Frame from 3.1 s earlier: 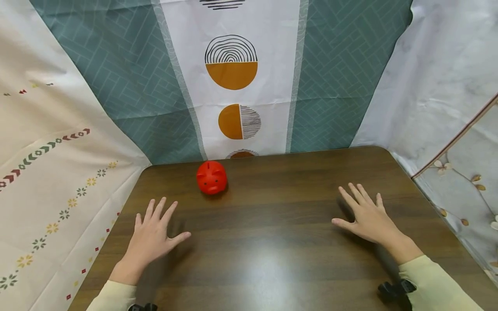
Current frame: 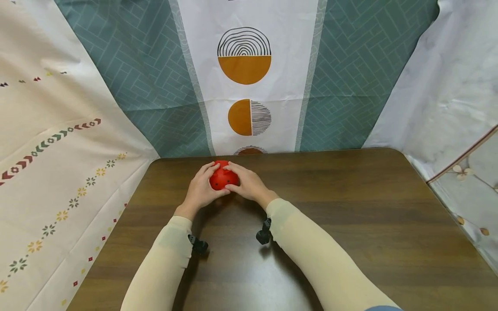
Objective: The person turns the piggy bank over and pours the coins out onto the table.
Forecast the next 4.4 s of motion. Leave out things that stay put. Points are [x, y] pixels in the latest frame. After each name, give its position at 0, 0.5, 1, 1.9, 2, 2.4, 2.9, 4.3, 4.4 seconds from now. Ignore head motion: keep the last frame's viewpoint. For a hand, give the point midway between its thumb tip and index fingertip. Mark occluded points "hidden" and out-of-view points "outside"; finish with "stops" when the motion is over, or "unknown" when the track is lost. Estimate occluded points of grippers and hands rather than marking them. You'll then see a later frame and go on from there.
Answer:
red piggy bank: [223, 175] [226, 180] [229, 184] [251, 194] [253, 194] [263, 196] [270, 200] stops
right hand: [222, 178] [226, 182] [230, 185] [251, 196] [254, 197] [263, 200] [271, 205] stops

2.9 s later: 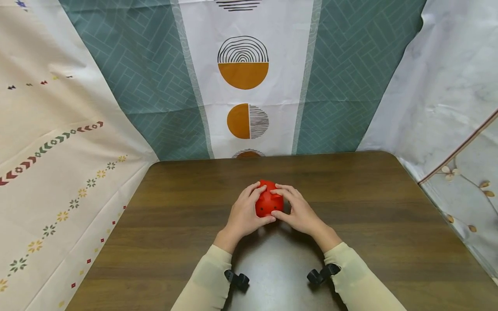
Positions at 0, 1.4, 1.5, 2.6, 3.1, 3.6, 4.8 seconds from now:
left hand: [268, 203] [265, 203] [264, 203] [260, 196] [260, 195] [263, 196] [259, 191]
right hand: [269, 204] [270, 202] [269, 201] [269, 198] [266, 202] [271, 195] [270, 192]

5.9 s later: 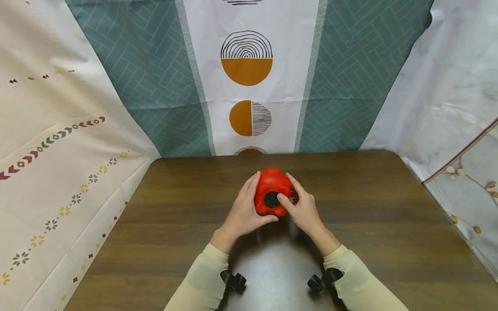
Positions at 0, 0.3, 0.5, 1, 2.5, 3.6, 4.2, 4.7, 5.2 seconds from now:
right hand: [279, 185] [278, 187] [277, 186] [278, 185] [267, 196] [267, 198] [268, 199] [270, 195] [271, 192]

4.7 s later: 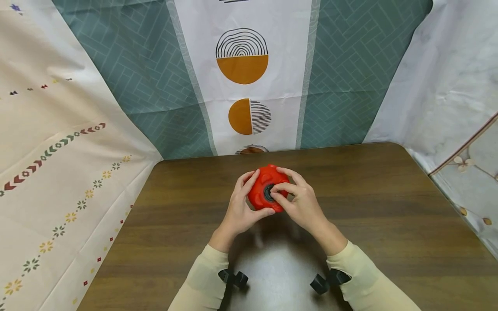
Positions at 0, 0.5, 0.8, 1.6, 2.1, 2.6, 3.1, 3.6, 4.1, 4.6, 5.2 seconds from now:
left hand: [265, 191] [263, 187] [261, 184] [258, 186] [258, 184] [257, 185] [255, 183] [265, 190] stops

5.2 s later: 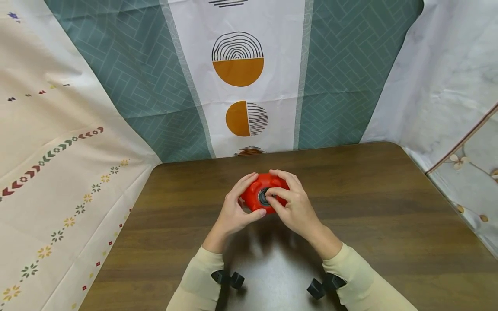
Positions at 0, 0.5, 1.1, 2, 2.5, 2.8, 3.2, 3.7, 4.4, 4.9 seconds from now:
round black plug: [265, 197] [266, 199] [267, 200] [268, 200] [266, 197] [266, 197] [265, 196] [264, 196] [276, 194] [315, 193]
right hand: [264, 198] [264, 200] [266, 202] [266, 201] [264, 198] [264, 197] [264, 197] [264, 197] [273, 195] [313, 194]

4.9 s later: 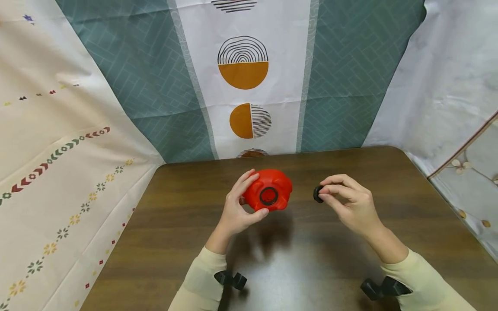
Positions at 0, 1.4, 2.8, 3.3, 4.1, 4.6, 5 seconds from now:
round black plug: [318, 194] [356, 198] [355, 206] stops
right hand: [316, 195] [355, 200] [354, 204] [324, 189] [275, 184] [275, 185] [269, 193]

